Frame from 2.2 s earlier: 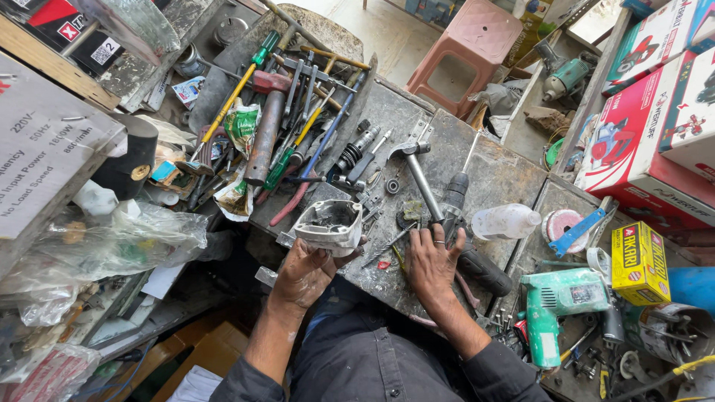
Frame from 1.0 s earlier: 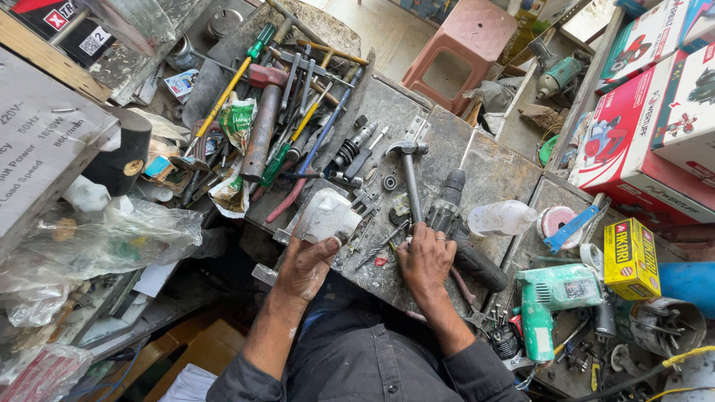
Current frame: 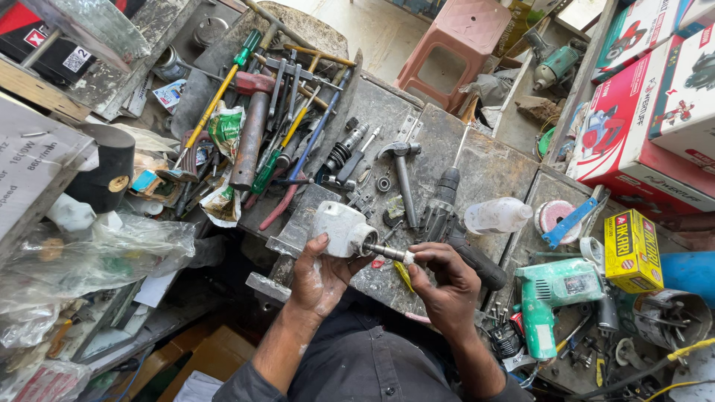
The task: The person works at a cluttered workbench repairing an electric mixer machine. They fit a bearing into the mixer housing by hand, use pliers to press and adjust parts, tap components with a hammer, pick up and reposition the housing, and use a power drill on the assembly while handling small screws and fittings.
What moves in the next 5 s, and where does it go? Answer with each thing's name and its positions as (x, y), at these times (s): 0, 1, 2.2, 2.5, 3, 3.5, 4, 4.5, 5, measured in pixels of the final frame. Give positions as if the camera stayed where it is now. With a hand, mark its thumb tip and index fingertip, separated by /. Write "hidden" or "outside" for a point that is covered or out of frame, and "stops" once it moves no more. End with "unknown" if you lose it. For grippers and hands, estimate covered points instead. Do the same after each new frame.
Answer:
white metal gear housing: (342, 230) (321, 213) stops
short steel spindle shaft: (389, 252) (399, 240) (389, 245) stops
crumpled green and white grease packet: (223, 150) (223, 150) (223, 150) (214, 121) (218, 126) (243, 160) (346, 258) (359, 263) (357, 273)
left hand: (322, 236)/(352, 219) (345, 238)/(303, 188) (252, 134)/(242, 126) (247, 109)/(202, 93) (225, 129)/(199, 104) (274, 155)/(249, 114) (353, 263)/(341, 210) (371, 266)/(361, 255) (368, 267)/(360, 266)
right hand: (414, 267)/(420, 257) (410, 251)/(414, 243) (402, 264)/(404, 257) (403, 273)/(405, 266) (404, 274)/(406, 268) (409, 263)/(410, 256) (367, 264)/(363, 246) (380, 264)/(378, 251) (376, 270)/(376, 266)

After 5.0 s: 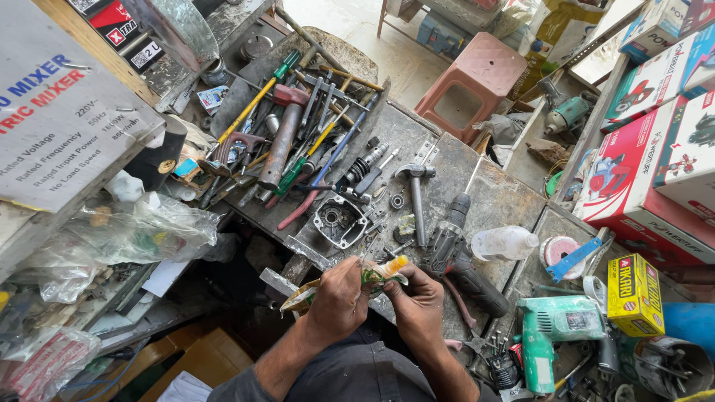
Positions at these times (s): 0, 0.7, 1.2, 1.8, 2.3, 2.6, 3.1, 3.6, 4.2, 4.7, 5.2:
white metal gear housing: (340, 221) (340, 221) (340, 221) (340, 221) (344, 226) (356, 236) (368, 264) (365, 258) (361, 260) (364, 264) (369, 267)
crumpled green and white grease packet: (372, 277) (374, 277) (311, 129) (288, 112) (282, 121) stops
left hand: (379, 277)/(371, 275) (371, 279)/(366, 264) (308, 141)/(301, 131) (302, 130)/(294, 92) (361, 252)/(362, 204) (351, 225)/(359, 214) (347, 235)/(375, 239) (343, 238)/(363, 234) (339, 248)/(355, 232) (346, 248)/(362, 239) (344, 246)/(368, 240)
right hand: (385, 283)/(385, 279) (401, 294)/(397, 257) (440, 287)/(438, 261) (430, 293)/(427, 268) (422, 290)/(418, 263) (427, 293)/(422, 258) (397, 300)/(399, 261) (399, 303)/(397, 262) (418, 310)/(399, 255) (376, 324)/(397, 255) (460, 306)/(405, 266)

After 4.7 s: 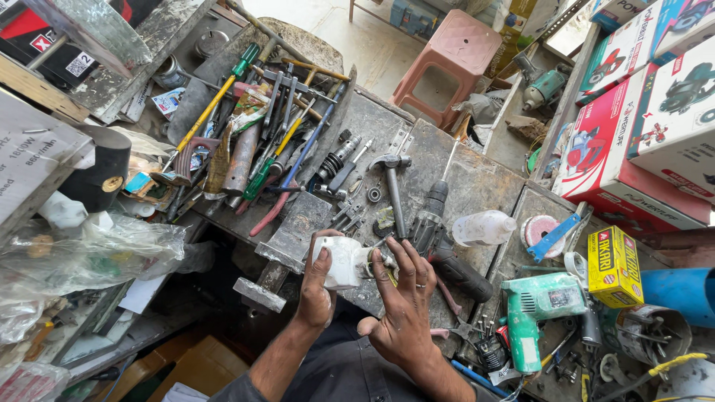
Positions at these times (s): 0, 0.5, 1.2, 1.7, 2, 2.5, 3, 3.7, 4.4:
white metal gear housing: (342, 262) (348, 265) (346, 265) (347, 265) (344, 264) (310, 232) (314, 219) (317, 219) (307, 219)
round ball bearing: (400, 273) (400, 273) (400, 273) (400, 273) (400, 273) (400, 273) (401, 274) (402, 274) (405, 292)
left hand: (322, 248)/(339, 237) (321, 246)/(345, 237) (327, 249)/(344, 237) (320, 241)/(348, 237) (316, 238)/(344, 236) (309, 224)/(309, 207) (333, 233)/(315, 186) (348, 235)/(308, 185) (399, 305)/(406, 279)
right hand: (355, 325)/(374, 251) (438, 300)/(384, 261) (385, 331)/(376, 263) (376, 339)/(376, 267) (375, 331)/(381, 267) (400, 285)/(405, 268) (404, 288)/(403, 262) (402, 281)/(404, 260) (410, 291)/(411, 263)

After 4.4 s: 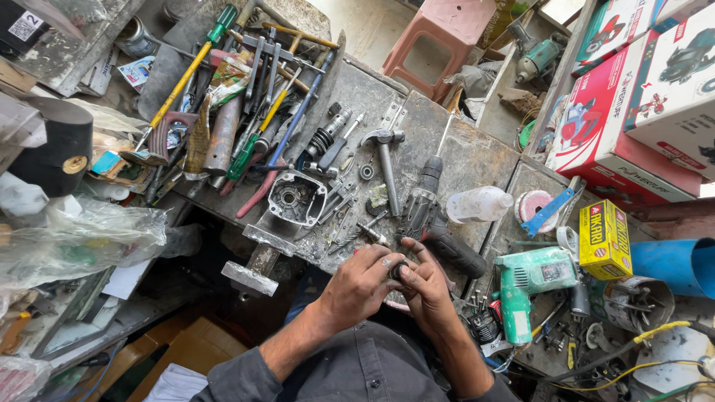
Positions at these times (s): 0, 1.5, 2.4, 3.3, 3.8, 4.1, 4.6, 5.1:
round ball bearing: (399, 270) (397, 273) (403, 285) (402, 282) (404, 272) hidden hidden hidden
left hand: (393, 284)/(400, 258) (389, 284)/(400, 256) (405, 302)/(405, 267) (403, 302)/(400, 264) (402, 282)/(405, 256) (398, 270)/(407, 253) (335, 226)/(278, 174) (326, 224)/(278, 182)
right hand: (404, 269)/(404, 241) (406, 272)/(403, 236) (437, 279)/(401, 244) (417, 286)/(398, 248) (405, 270)/(415, 251) (417, 260)/(430, 245) (377, 249)/(378, 230) (368, 242)/(375, 226)

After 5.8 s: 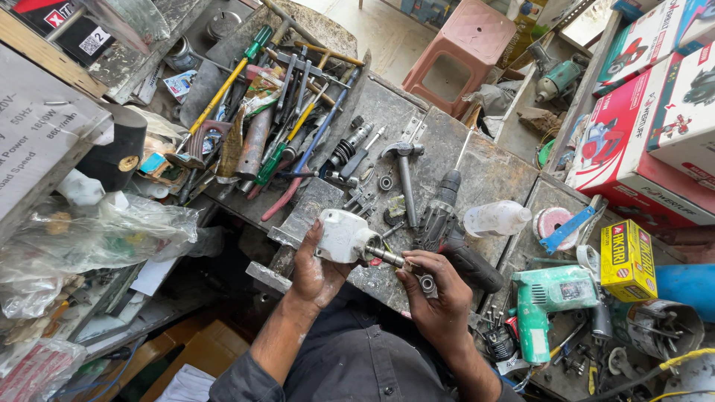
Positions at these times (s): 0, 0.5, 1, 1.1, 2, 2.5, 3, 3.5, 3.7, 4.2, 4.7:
white metal gear housing: (345, 237) (356, 242) (357, 245) (358, 245) (354, 243) (362, 238) (311, 218) (325, 210) (325, 210) (318, 210) (282, 197)
short steel spindle shaft: (389, 257) (388, 257) (386, 259) (386, 259) (384, 255) (390, 252) hidden hidden hidden hidden (316, 209)
left hand: (312, 222)/(347, 215) (328, 231)/(356, 221) (325, 231)/(358, 225) (326, 230)/(359, 226) (326, 232)/(359, 225) (339, 234)/(364, 214) (334, 244)/(301, 191) (345, 237)/(309, 178) (352, 229)/(307, 174) (343, 231)/(309, 178) (251, 185)/(278, 176)
right hand: (400, 271)/(412, 259) (392, 270)/(399, 258) (392, 273)/(400, 260) (391, 274)/(400, 261) (390, 271)/(399, 259) (387, 264)/(399, 248) (408, 260)/(414, 239) (409, 267)/(413, 248) (409, 269)/(413, 251) stops

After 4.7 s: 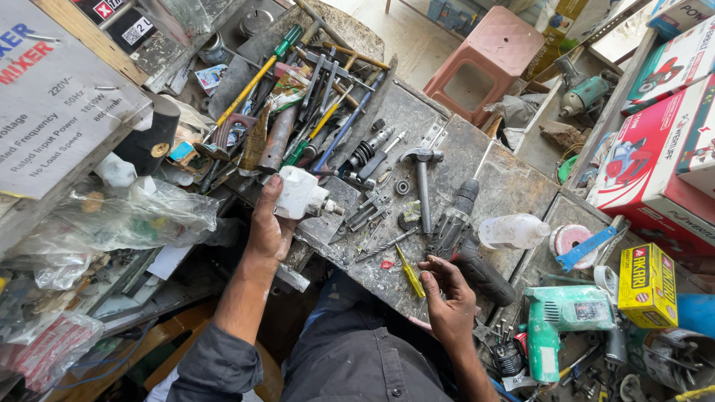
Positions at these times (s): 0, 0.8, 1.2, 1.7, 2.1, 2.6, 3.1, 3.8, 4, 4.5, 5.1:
white metal gear housing: (299, 193) (336, 205) (338, 209) (342, 208) (322, 195) (352, 219) (384, 232) (390, 230) (389, 237) stops
steel claw hammer: (422, 183) (422, 183) (422, 183) (422, 183) (423, 182) (425, 173) (494, 249) (534, 297) (457, 258) (447, 265) (448, 266)
short steel spindle shaft: (333, 208) hidden hidden hidden (352, 198) (376, 207) (405, 225) (410, 227) (408, 234) (410, 234) (409, 240)
left hand: (272, 179)/(298, 172) (360, 223)/(327, 167) (360, 223)/(327, 173) (364, 223)/(330, 173) (314, 190)/(316, 165) (315, 195)/(358, 191) (360, 203)/(389, 202) (373, 204)/(398, 204) (375, 206)/(400, 205) (378, 209)/(401, 209) (379, 212)/(405, 216)
right hand: (425, 276)/(430, 260) (426, 277)/(431, 260) (424, 278)/(430, 261) (425, 277)/(430, 260) (424, 206)/(432, 189) (415, 171)/(431, 170) (494, 261)/(478, 255) (514, 296)/(504, 280) (459, 270)/(461, 263) (443, 273)/(449, 275) (451, 281)/(455, 276)

